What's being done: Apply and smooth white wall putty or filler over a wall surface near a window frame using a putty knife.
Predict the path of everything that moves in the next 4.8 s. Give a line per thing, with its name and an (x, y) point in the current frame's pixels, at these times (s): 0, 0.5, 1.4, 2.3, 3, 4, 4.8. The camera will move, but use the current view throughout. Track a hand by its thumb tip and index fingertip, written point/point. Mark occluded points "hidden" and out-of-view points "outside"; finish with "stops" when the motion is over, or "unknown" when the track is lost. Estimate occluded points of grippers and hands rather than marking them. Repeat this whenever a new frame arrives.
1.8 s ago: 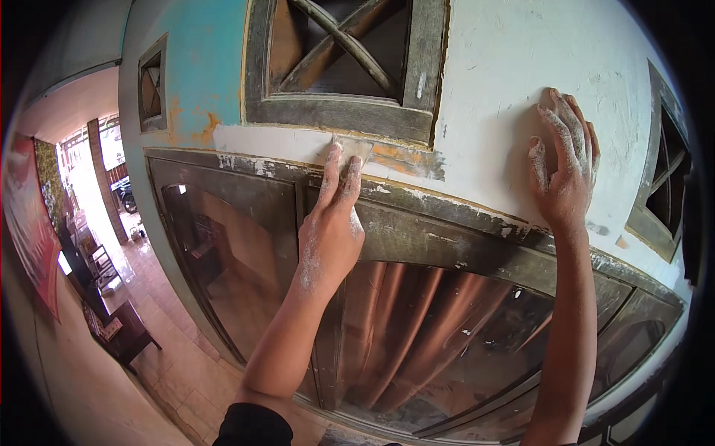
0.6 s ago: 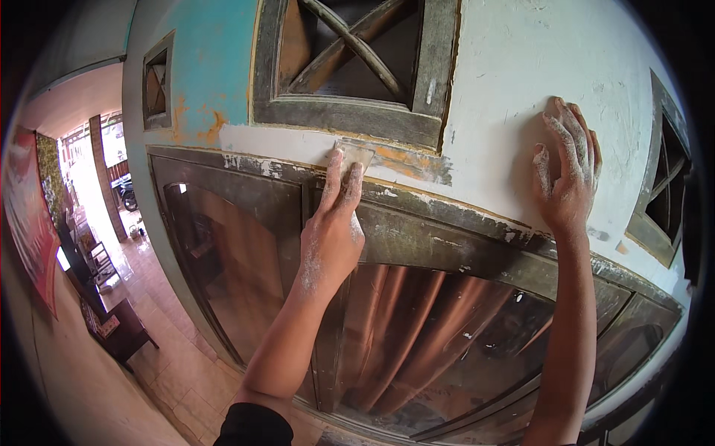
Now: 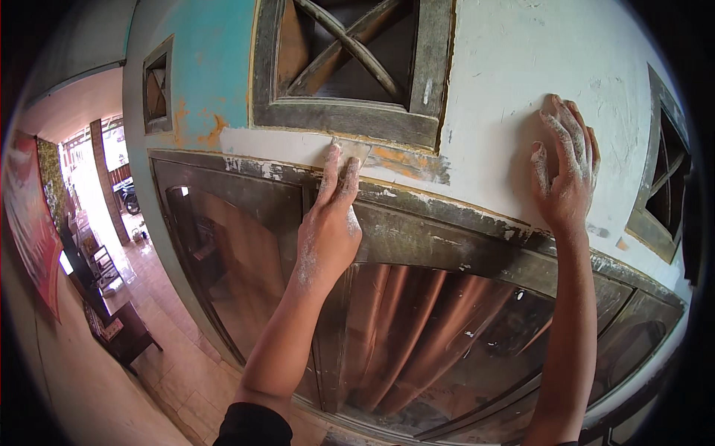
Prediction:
small metal putty knife: (350, 154) (345, 158) (340, 154) (334, 157) (332, 153) (325, 155) (319, 153)
left hand: (342, 210)/(356, 160) (339, 214)/(353, 165) (331, 214)/(345, 162) (327, 211)/(340, 161) (327, 210)/(338, 159) (317, 211)/(330, 161) (313, 207)/(324, 159)

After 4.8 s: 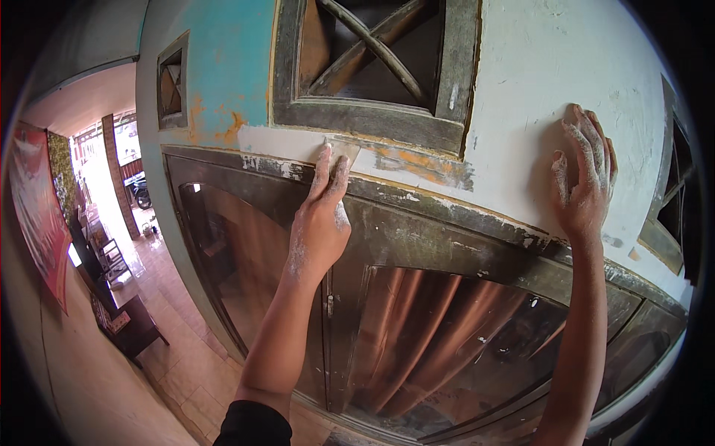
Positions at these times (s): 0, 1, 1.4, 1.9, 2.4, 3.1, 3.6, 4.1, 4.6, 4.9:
small metal putty knife: (341, 153) (334, 156) (333, 152) (332, 152) (331, 144) (325, 152) (317, 152) (316, 149) stops
left hand: (333, 208)/(346, 159) (327, 208)/(339, 161) (325, 208)/(336, 158) (328, 204)/(337, 158) (325, 207)/(333, 154) (315, 209)/(327, 156) (313, 201)/(321, 154) (309, 199)/(318, 152) (307, 203)/(315, 154) (304, 202)/(312, 155)
right hand: (567, 155)/(567, 120) (568, 154)/(567, 120) (570, 158)/(568, 124) (574, 158)/(570, 123) (572, 158)/(569, 123) (573, 157)/(570, 123) (572, 157)/(570, 123) (566, 155)/(564, 118) (488, 157)/(485, 104) (487, 157)/(482, 104)

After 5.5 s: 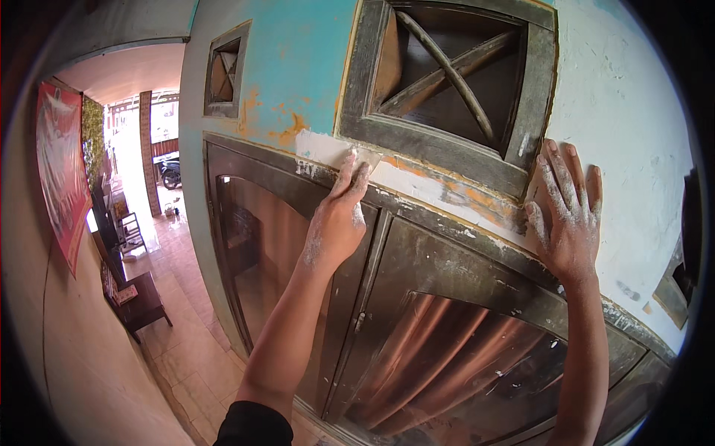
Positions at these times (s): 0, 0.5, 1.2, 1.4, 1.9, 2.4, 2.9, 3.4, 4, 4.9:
small metal putty knife: (364, 161) (359, 162) (354, 159) (355, 162) (348, 161) (343, 159) (341, 154) (334, 148) (330, 148) (321, 149)
left hand: (351, 211)/(368, 167) (349, 208)/(365, 166) (342, 207)/(358, 167) (340, 205)/(356, 167) (333, 203)/(351, 164) (329, 201)/(346, 163) (328, 196)/(344, 160) (324, 190)/(339, 157) (317, 189)/(333, 156) (309, 190)/(324, 156)

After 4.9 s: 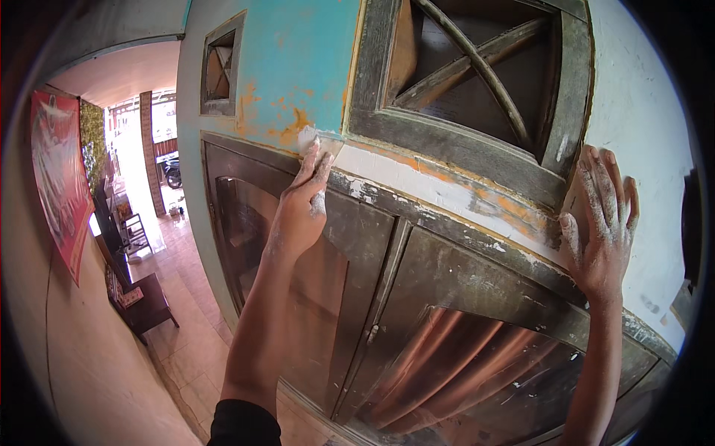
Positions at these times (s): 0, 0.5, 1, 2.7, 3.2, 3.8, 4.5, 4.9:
small metal putty knife: (327, 148) (326, 143) (320, 143) (308, 152) stops
left hand: (315, 194)/(330, 156) (313, 190)/(327, 153) (309, 188)/(322, 152) (299, 189)/(310, 156) (299, 188)/(310, 154) (299, 194)/(310, 160) (304, 195)/(311, 160) (298, 195)/(309, 160)

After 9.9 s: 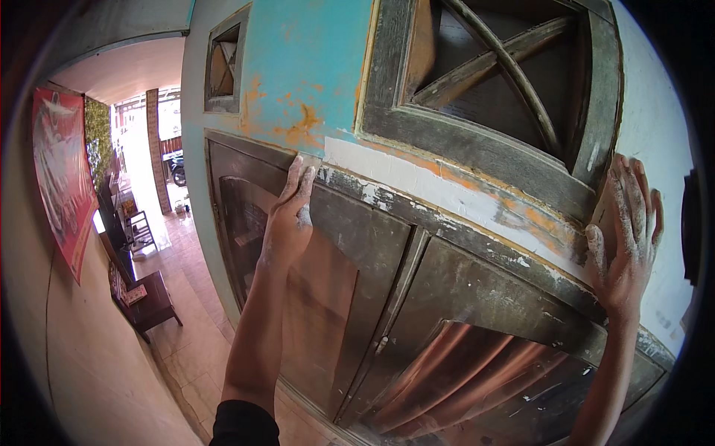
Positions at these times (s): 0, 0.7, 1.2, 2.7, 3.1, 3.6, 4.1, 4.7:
left hand: (299, 201)/(310, 169) (301, 206)/(312, 174) (307, 211)/(320, 174) (306, 204)/(319, 171) (304, 203)/(319, 167) (304, 201)/(320, 166) stops

